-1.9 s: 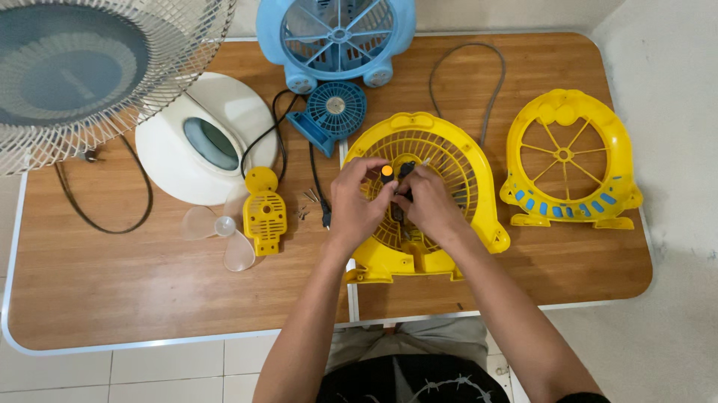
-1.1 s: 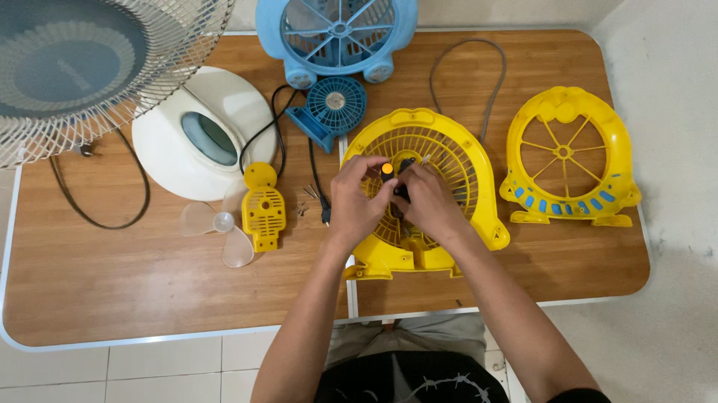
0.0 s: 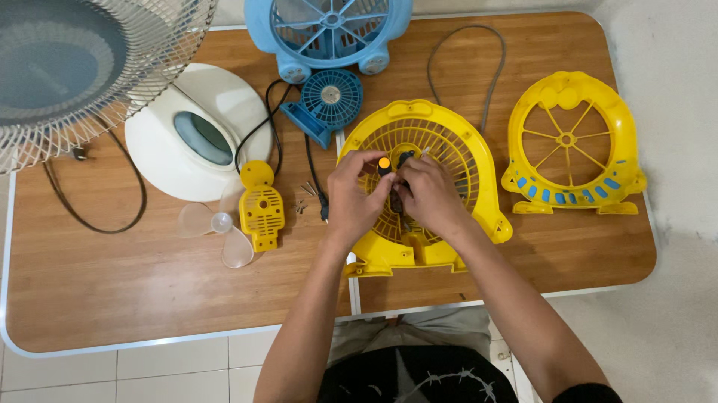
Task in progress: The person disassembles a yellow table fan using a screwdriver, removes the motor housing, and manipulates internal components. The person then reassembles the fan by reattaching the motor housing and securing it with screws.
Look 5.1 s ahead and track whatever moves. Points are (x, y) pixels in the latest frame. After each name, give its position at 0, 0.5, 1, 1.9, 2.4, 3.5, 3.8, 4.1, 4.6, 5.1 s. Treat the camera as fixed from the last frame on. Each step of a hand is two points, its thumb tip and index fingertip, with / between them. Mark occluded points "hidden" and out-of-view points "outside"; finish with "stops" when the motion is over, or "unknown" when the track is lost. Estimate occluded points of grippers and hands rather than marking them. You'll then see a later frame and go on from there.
black and orange screwdriver: (385, 168) (359, 158) (305, 188) hidden hidden (409, 167) (428, 170) (429, 172) (432, 173) (437, 177)
long metal screw: hidden (401, 170) (326, 166) hidden hidden hidden hidden hidden hidden hidden
left hand: (393, 175)/(384, 154) (357, 163)/(361, 136) (327, 200)/(315, 169) (281, 181)/(281, 184) (280, 182)/(280, 175) (420, 177)/(421, 149) (439, 181)/(436, 153) (436, 179)/(432, 157) (431, 181)/(438, 155) (432, 181)/(443, 165)
right hand: (398, 187)/(400, 181) (405, 169)/(398, 156) (325, 180)/(327, 157) (325, 179)/(324, 175) (316, 171)/(316, 168) (425, 192)/(419, 176) (434, 185)/(429, 173) (430, 182)/(431, 171) (430, 182)/(432, 170) (436, 188)/(428, 168)

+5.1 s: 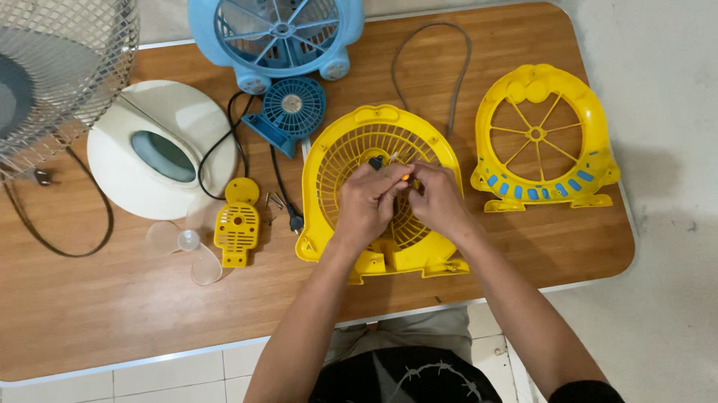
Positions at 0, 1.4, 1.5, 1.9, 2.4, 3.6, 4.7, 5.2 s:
left hand: (401, 182)/(410, 166) (399, 176)/(400, 158) (393, 177)/(399, 154) (405, 182)/(398, 161) (394, 175)/(401, 153) (405, 182)/(390, 166) (398, 184)/(400, 157) (411, 182)/(389, 169)

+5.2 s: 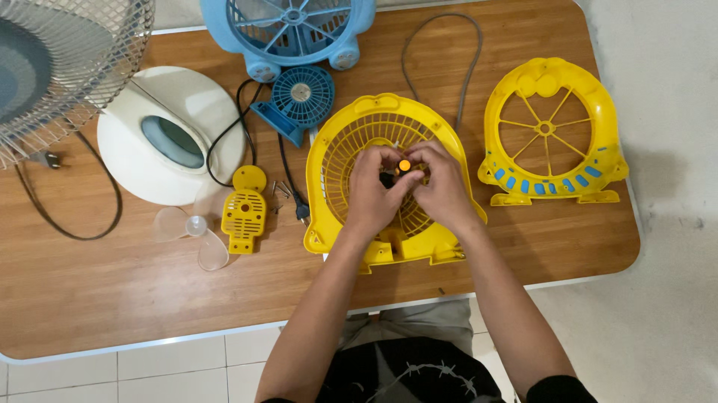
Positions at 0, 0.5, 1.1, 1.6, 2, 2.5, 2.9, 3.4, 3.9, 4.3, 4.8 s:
left hand: (420, 174)/(398, 159) (410, 172)/(399, 157) (400, 170)/(402, 149) (398, 174)/(405, 143) (397, 173)/(407, 150) (398, 172)/(407, 149) (401, 172)/(409, 146) (394, 174)/(401, 145) (408, 177)/(402, 144) (409, 179)/(399, 159) (402, 179)/(414, 150)

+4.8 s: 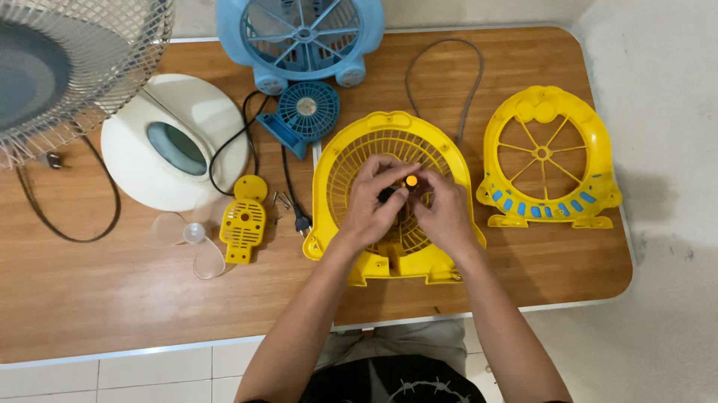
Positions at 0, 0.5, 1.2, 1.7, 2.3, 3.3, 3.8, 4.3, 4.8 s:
left hand: (403, 194)/(416, 166) (416, 193)/(402, 176) (413, 190)/(398, 176) (412, 184)/(406, 169) (406, 189)/(417, 167) (418, 188)/(401, 171) (417, 190)/(407, 170) (415, 191)/(418, 168) (411, 187)/(416, 157)

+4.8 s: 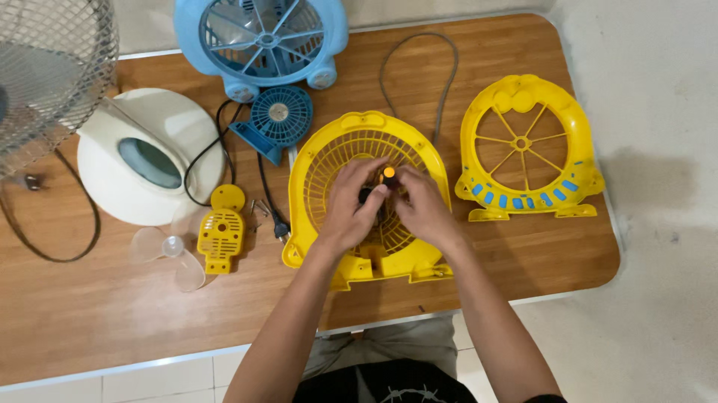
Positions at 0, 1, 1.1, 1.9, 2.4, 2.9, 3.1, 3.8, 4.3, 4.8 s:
black and orange screwdriver: (388, 177) (381, 180) (381, 183) (364, 180) (346, 172) (348, 181) (349, 185) (352, 196) (324, 193) (269, 220)
black motor bracket: (366, 195) (366, 195) (366, 195) (366, 195) (369, 201) (369, 196) (370, 198) (368, 196) (344, 193) (284, 214)
long metal screw: hidden hidden hidden hidden hidden hidden hidden (385, 189) (366, 182) (317, 198)
left hand: (384, 190)/(386, 159) (382, 188)/(382, 169) (387, 191)/(376, 173) (376, 187)/(365, 171) (348, 185)/(350, 163) (349, 196)/(351, 194) (356, 211)/(348, 193) (357, 205)/(349, 188) (332, 206)/(320, 192) (289, 231)/(278, 201)
right hand: (392, 193)/(387, 177) (391, 198)/(380, 176) (387, 198)/(382, 178) (391, 193)/(379, 173) (384, 206)/(377, 195) (389, 201)/(388, 194) (391, 198)/(384, 190) (383, 199)/(383, 186) (366, 194)/(365, 179) (315, 206)/(313, 194)

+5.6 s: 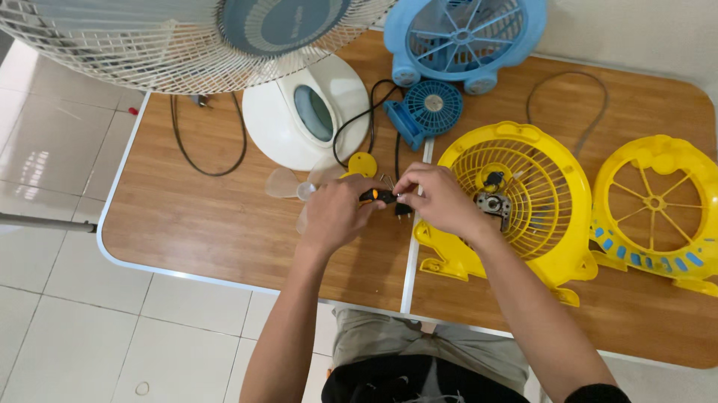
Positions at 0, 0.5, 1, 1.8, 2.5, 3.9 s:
black and orange screwdriver: (368, 196) (353, 193) (356, 189) (366, 185) (370, 185) (363, 184)
black motor bracket: (386, 196) (376, 193) (382, 189) (386, 182) stops
long metal screw: (416, 190) (391, 192) (393, 185) (402, 178) hidden (394, 177)
left hand: (383, 205)/(382, 191) (376, 201)/(372, 187) (377, 197)/(372, 189) (386, 193)/(380, 176) (388, 192)/(384, 174) (381, 191)/(374, 176)
right hand: (401, 199)/(400, 192) (395, 192)/(390, 192) (396, 185)/(388, 181) (397, 186)/(405, 176) (399, 175)/(405, 170) (395, 173)/(389, 170)

